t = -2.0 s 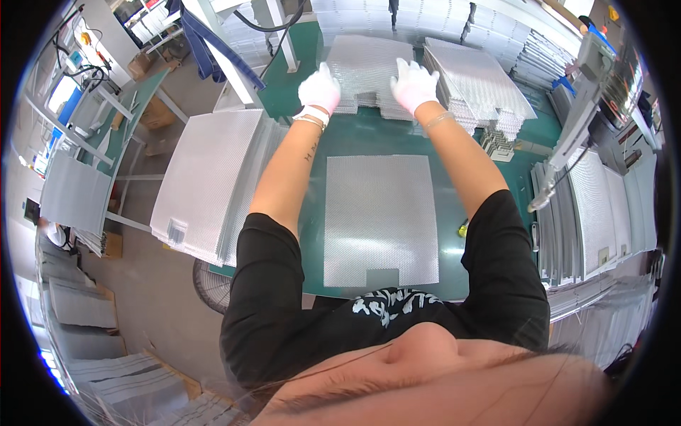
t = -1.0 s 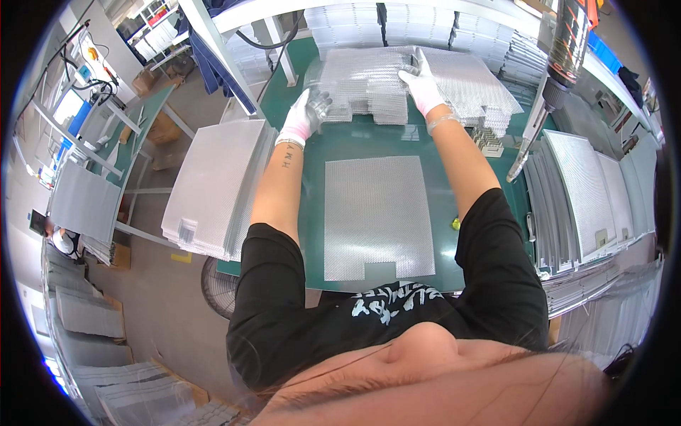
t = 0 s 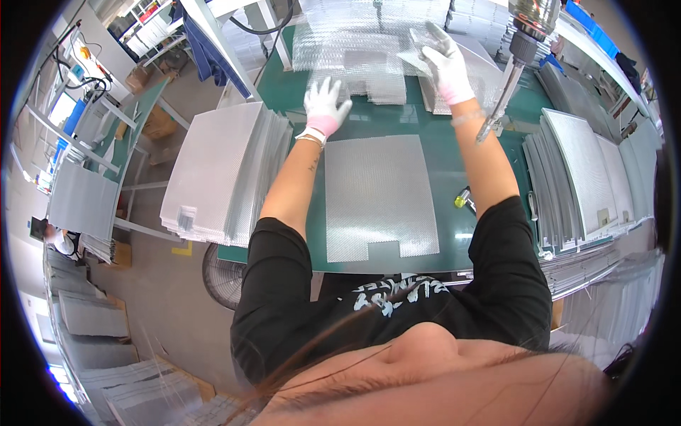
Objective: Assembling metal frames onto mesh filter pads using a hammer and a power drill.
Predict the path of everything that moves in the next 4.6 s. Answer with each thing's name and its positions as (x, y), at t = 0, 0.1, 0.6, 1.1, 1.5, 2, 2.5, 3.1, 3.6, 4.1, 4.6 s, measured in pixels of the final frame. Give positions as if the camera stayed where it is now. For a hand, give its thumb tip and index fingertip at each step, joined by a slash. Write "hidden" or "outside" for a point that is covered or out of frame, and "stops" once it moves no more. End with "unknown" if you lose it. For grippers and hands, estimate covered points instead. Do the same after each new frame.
notched metal mesh sheet: (362, 45) (360, 69) (380, 195) (381, 201) (384, 199) (391, 205) stops
shiny notched metal mesh sheet: (477, 66) (477, 66) (477, 66) (477, 66) (477, 66) (461, 70) (406, 120) (363, 158) (429, 92) (477, 72) (399, 174)
left hand: (347, 102)/(335, 83) (297, 99)/(314, 92) (347, 219)/(317, 190) (348, 217)/(321, 190) (348, 217)/(322, 189) (349, 206)/(335, 173) (403, 193)/(392, 164) (344, 232)/(345, 208) (388, 135)/(350, 105) (441, 35)/(428, 11) (355, 218)/(337, 183)
right hand: (423, 50)/(426, 24) (437, 87)/(437, 57) (430, 229)/(435, 203) (421, 228)/(427, 203) (420, 227)/(426, 203) (477, 108)/(490, 90) (413, 202)/(452, 162) (481, 196)/(514, 167) (483, 149)/(496, 130) (520, 68)/(540, 63) (442, 224)/(452, 187)

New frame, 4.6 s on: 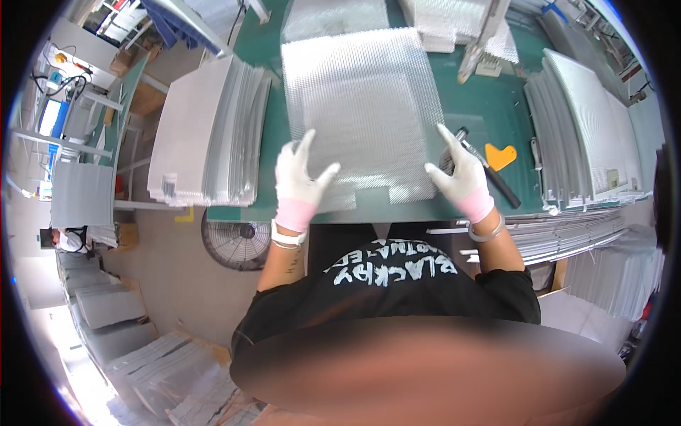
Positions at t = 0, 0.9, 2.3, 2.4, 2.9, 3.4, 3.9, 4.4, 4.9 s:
shiny notched metal mesh sheet: (362, 112) (361, 135) (368, 165) (369, 165) (367, 170) (369, 170) (371, 170) (389, 183) (383, 183)
gray plastic latch handle: hidden hidden (388, 227) (386, 224) (379, 226) (376, 234) (378, 226) (419, 236) (415, 233)
left hand: (335, 166)/(312, 130) (341, 178)/(322, 150) (362, 234)/(365, 222) (362, 234)/(366, 218) (372, 233)/(378, 238) (368, 234)/(375, 237) (352, 296)/(362, 287) (417, 231)/(427, 204) unknown
right hand: (432, 169)/(442, 128) (415, 176)/(425, 149) (391, 234)/(387, 233) (391, 229)/(386, 229) (397, 223)/(393, 230) (402, 221)/(398, 231) (381, 238)/(372, 241) (429, 225)/(420, 222) (420, 221)/(416, 221)

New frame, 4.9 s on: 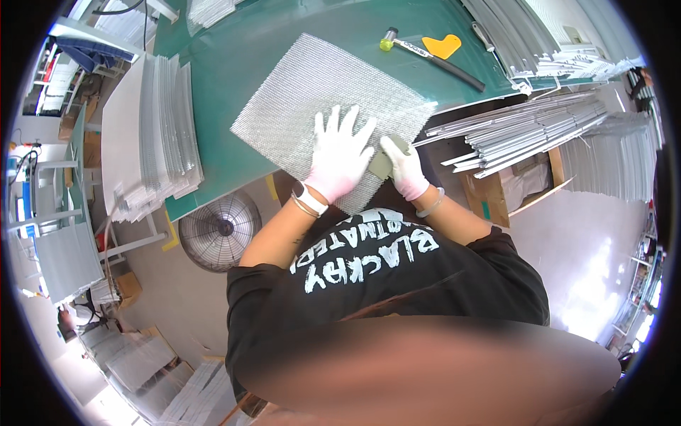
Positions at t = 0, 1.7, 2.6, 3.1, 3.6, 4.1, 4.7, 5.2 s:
shiny notched metal mesh sheet: (330, 115) (309, 79) (309, 79) (302, 72) (305, 88) (310, 91) (313, 88) (286, 86)
gray plastic latch handle: (385, 158) (310, 130) (310, 130) (306, 116) (320, 131) (327, 134) (312, 126) (299, 120)
aluminum frame strip: hidden (353, 178) (398, 163) (404, 158) (412, 172) (413, 176) (414, 176) (400, 170)
right hand: (382, 139)/(378, 141) (460, 141)/(439, 140) (379, 110)/(373, 87) (384, 107)/(382, 86) (380, 127)/(378, 101) (383, 134)/(383, 108) (380, 131)/(382, 104) (380, 117)/(375, 88)

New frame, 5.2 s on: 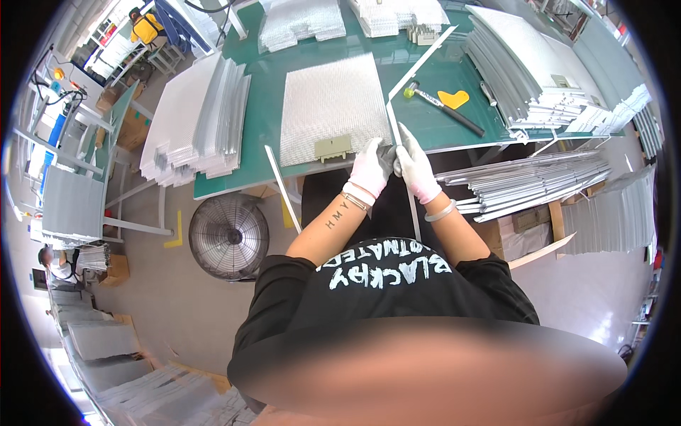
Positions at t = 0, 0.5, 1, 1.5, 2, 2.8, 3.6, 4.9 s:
shiny notched metal mesh sheet: (333, 110) (326, 94) (330, 91) (326, 94) (340, 86) (307, 81) outside (329, 64)
gray plastic latch handle: (333, 147) (327, 126) (331, 123) (332, 126) (345, 123) (341, 141) (319, 52) (347, 134)
aluminum frame strip: (410, 197) (406, 183) (408, 181) (412, 180) (420, 171) (421, 168) (386, 118) (378, 121)
left hand: (388, 147)/(388, 143) (377, 120)/(378, 111) (383, 119)/(381, 113) (385, 115)/(384, 109) (356, 148)/(360, 131) (263, 171)/(253, 152) (251, 67)/(243, 55) (269, 103)/(266, 92)
right hand: (401, 148)/(401, 127) (394, 148)/(392, 125) (396, 143)/(395, 122) (395, 137)/(393, 117) (380, 106)/(387, 109) (401, 106)/(388, 93) (394, 33)/(405, 38) (405, 61)/(402, 51)

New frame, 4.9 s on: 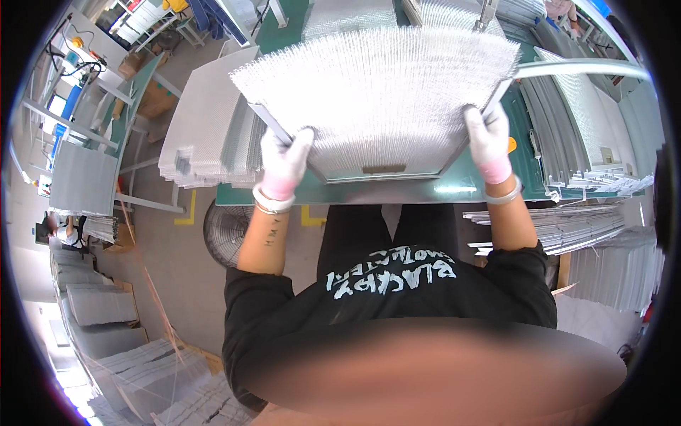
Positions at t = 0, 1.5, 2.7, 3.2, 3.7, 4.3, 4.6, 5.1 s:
shiny notched metal mesh sheet: (381, 101) (399, 246) (381, 129) (404, 242) (403, 235) (401, 239) (394, 236) (368, 121)
aluminum frame strip: (426, 177) (447, 179) (419, 156) (447, 174) (447, 169) (450, 176) (445, 169) (429, 147)
left hand: (305, 134)/(302, 120) (374, 218)/(382, 186) (285, 138)/(277, 133) (347, 229)/(364, 200) (334, 185)/(339, 184) (394, 175)/(400, 168) (395, 170)/(399, 163) (271, 136)/(258, 122)
right hand: (465, 109)/(462, 94) (505, 247)/(498, 234) (481, 90)/(478, 88) (517, 248)/(499, 238) (512, 240)/(499, 232) (508, 231)/(498, 228) (516, 216)/(498, 214) (460, 79)/(460, 75)

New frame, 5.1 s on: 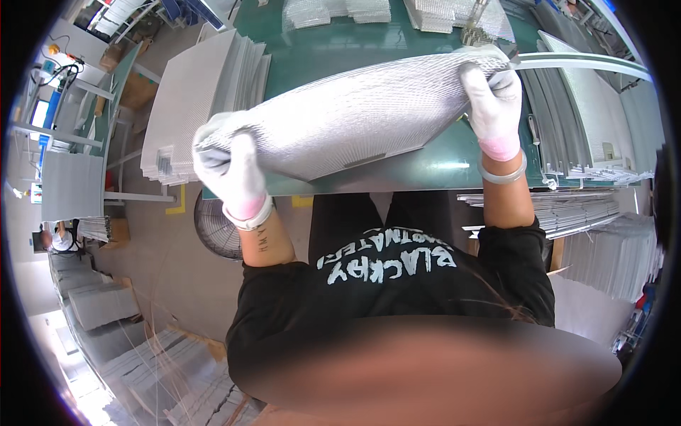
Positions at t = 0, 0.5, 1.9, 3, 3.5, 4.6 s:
shiny notched metal mesh sheet: (356, 115) (352, 107) (379, 138) (363, 130) (364, 129) (372, 122)
gray plastic latch handle: (365, 161) (364, 160) (389, 185) (372, 185) (371, 183) hidden
aluminum frame strip: (426, 145) (429, 147) (382, 127) (354, 123) (355, 122) (347, 97)
left hand: (250, 135)/(235, 123) (250, 109)/(240, 112) (276, 93)/(229, 84) (259, 98)/(231, 73) (264, 93)/(240, 70) (465, 105)/(481, 98)
right hand: (462, 67)/(462, 61) (451, 59)/(505, 9) (423, 103)/(360, 78) (429, 90)/(364, 61) (429, 88)/(366, 59) (498, 149)/(499, 140)

